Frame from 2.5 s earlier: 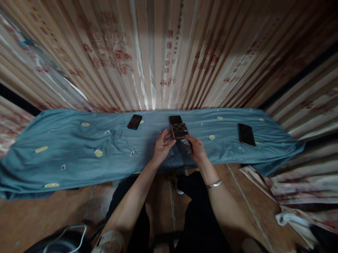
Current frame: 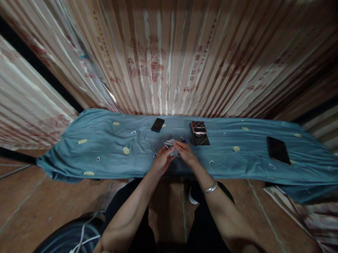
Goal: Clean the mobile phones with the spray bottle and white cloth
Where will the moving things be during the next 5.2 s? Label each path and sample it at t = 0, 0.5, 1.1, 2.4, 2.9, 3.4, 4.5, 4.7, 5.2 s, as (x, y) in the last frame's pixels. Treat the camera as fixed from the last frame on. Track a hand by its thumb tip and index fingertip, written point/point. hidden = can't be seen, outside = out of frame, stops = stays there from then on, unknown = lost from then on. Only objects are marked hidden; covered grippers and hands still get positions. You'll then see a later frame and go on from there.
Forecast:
white cloth: (170, 146) (168, 149) (163, 148) (155, 147) (156, 147) (165, 147) (179, 145) (179, 144) (180, 147)
clear spray bottle with blue cap: (183, 141) (186, 145) (187, 151) (166, 154) (178, 147) hidden hidden hidden hidden
black smartphone: (157, 125) (157, 125) (157, 125) (157, 125) (157, 125) (157, 125) (158, 124) (158, 125) (167, 141)
left hand: (177, 147)/(173, 144) (166, 147)/(164, 148) (163, 145)/(161, 145) (157, 145)/(160, 147) (151, 143)/(154, 141) (157, 142)/(163, 140) (161, 131)/(156, 121) (160, 130)/(154, 123) (169, 150)/(160, 133)
right hand: (171, 142)/(167, 144) (184, 149)/(185, 141) (183, 144)/(180, 140) (160, 153)/(159, 145) (177, 150)/(177, 138) (173, 141)/(168, 143) (184, 138)/(181, 139) (184, 137)/(182, 139) (180, 135)/(180, 137)

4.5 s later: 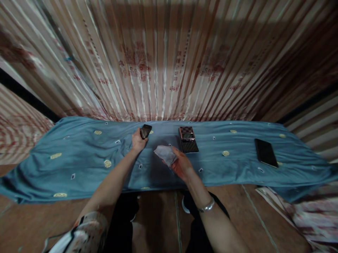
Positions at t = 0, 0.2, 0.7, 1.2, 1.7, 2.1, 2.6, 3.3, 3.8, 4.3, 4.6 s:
white cloth: (165, 155) (165, 154) (167, 157) (168, 159) (167, 152) (160, 147) (149, 150) (138, 161) (144, 159) (152, 152) (154, 150)
black smartphone: (145, 131) (144, 133) (152, 152) (156, 157) (155, 162) (154, 162) (149, 168) (146, 156) (149, 163) (151, 167) (151, 166)
left hand: (148, 139)/(142, 128) (147, 138)/(141, 130) (154, 162)/(144, 143) (142, 157)/(145, 154) (149, 164)/(157, 165) (152, 166)/(156, 167) (147, 162)/(154, 157) (132, 157)/(145, 157) (136, 158)/(151, 154) (147, 162)/(152, 163) (147, 162)/(155, 163)
right hand: (170, 147)/(168, 148) (170, 146)/(168, 148) (167, 144)/(167, 146) (164, 148)/(165, 149) (160, 151)/(159, 152) (159, 152)/(155, 147) (151, 160)/(148, 148) (140, 176)/(131, 168) (149, 166)/(140, 158) (157, 157)/(150, 147) (160, 155)/(154, 145)

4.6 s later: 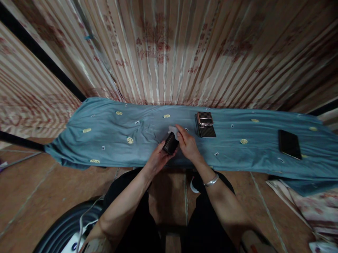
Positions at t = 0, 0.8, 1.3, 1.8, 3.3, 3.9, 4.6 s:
white cloth: (173, 130) (177, 126) (174, 136) (174, 133) (167, 145) (176, 134) (166, 132)
black smartphone: (171, 143) (173, 136) (168, 135) (170, 138) (157, 133) (158, 133) (167, 142)
left hand: (166, 140)/(173, 142) (170, 141)/(170, 136) (166, 138)/(166, 134) (171, 144)/(170, 136) (166, 138)/(158, 132) (160, 134)/(156, 132) (171, 144)/(170, 137)
right hand: (178, 134)/(173, 126) (178, 131)/(175, 128) (172, 136)/(170, 138) (174, 137)/(170, 138) (169, 141)/(168, 141) (177, 138)/(172, 135) (169, 142)/(166, 128)

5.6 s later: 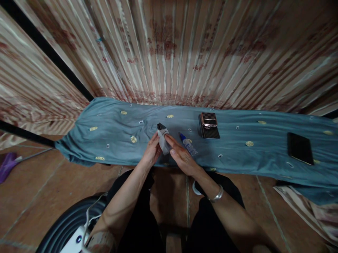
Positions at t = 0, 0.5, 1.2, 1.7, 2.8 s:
white cloth: (163, 140) (170, 132) (167, 132) (166, 137) (178, 133)
black smartphone: (162, 130) (163, 132) (165, 136) (164, 129) (173, 138)
left hand: (162, 135)/(163, 131) (173, 144)/(172, 136) (167, 137)/(164, 130) (168, 139)/(164, 130) (171, 142)/(169, 131)
right hand: (169, 150)/(163, 135) (173, 141)/(170, 128) (172, 142)/(166, 131) (169, 147)/(166, 132) (186, 127)/(170, 126)

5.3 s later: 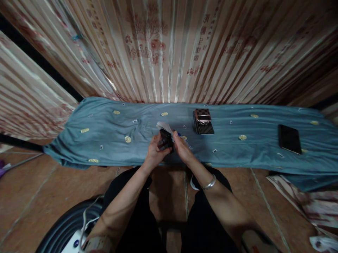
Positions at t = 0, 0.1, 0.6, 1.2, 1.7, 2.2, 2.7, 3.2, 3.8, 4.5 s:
white cloth: (165, 127) (164, 129) (157, 133) (162, 127) (159, 130) (163, 141) (166, 141) (169, 131) (168, 128) (167, 140)
black smartphone: (166, 138) (164, 138) (154, 133) (166, 140) (158, 134) (157, 132) (159, 132) (172, 141) (169, 140) (158, 132)
left hand: (172, 149)/(166, 135) (171, 146)/(164, 133) (158, 135)/(156, 134) (168, 141)/(167, 137) (158, 135)/(160, 135) (160, 135)/(159, 135) (164, 138)/(160, 133) (175, 147)/(172, 138) (171, 144)/(170, 137) (161, 135)/(159, 131)
right hand: (174, 131)/(161, 130) (171, 132)/(159, 133) (161, 145)/(155, 130) (169, 136)/(162, 125) (168, 139)/(158, 130) (166, 141)/(161, 136) (166, 139)/(163, 136) (171, 133)/(167, 129) (169, 131)/(166, 128) (167, 138)/(161, 135)

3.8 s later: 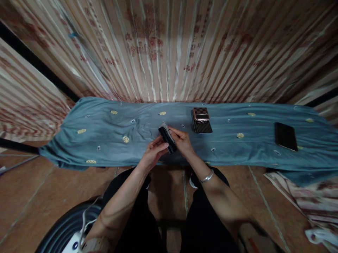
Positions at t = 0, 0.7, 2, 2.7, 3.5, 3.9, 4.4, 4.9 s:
white cloth: (166, 128) (166, 140) (169, 133) (166, 140) (172, 134) (173, 133) (170, 141) (167, 148)
black smartphone: (167, 140) (157, 131) (170, 140) (159, 131) (168, 140) (174, 144) (165, 139) (157, 136)
left hand: (169, 144)/(168, 137) (160, 135)/(158, 131) (175, 147)/(171, 137) (163, 137)/(159, 132) (173, 150)/(168, 134) (176, 156)/(175, 139) (171, 147)/(161, 135) (161, 140)/(153, 135)
right hand: (167, 130)/(164, 128) (166, 137)/(160, 135) (170, 133)/(166, 129) (167, 141)/(161, 136) (174, 133)/(170, 131) (175, 130)/(173, 134) (168, 136)/(164, 143) (167, 141)/(160, 144)

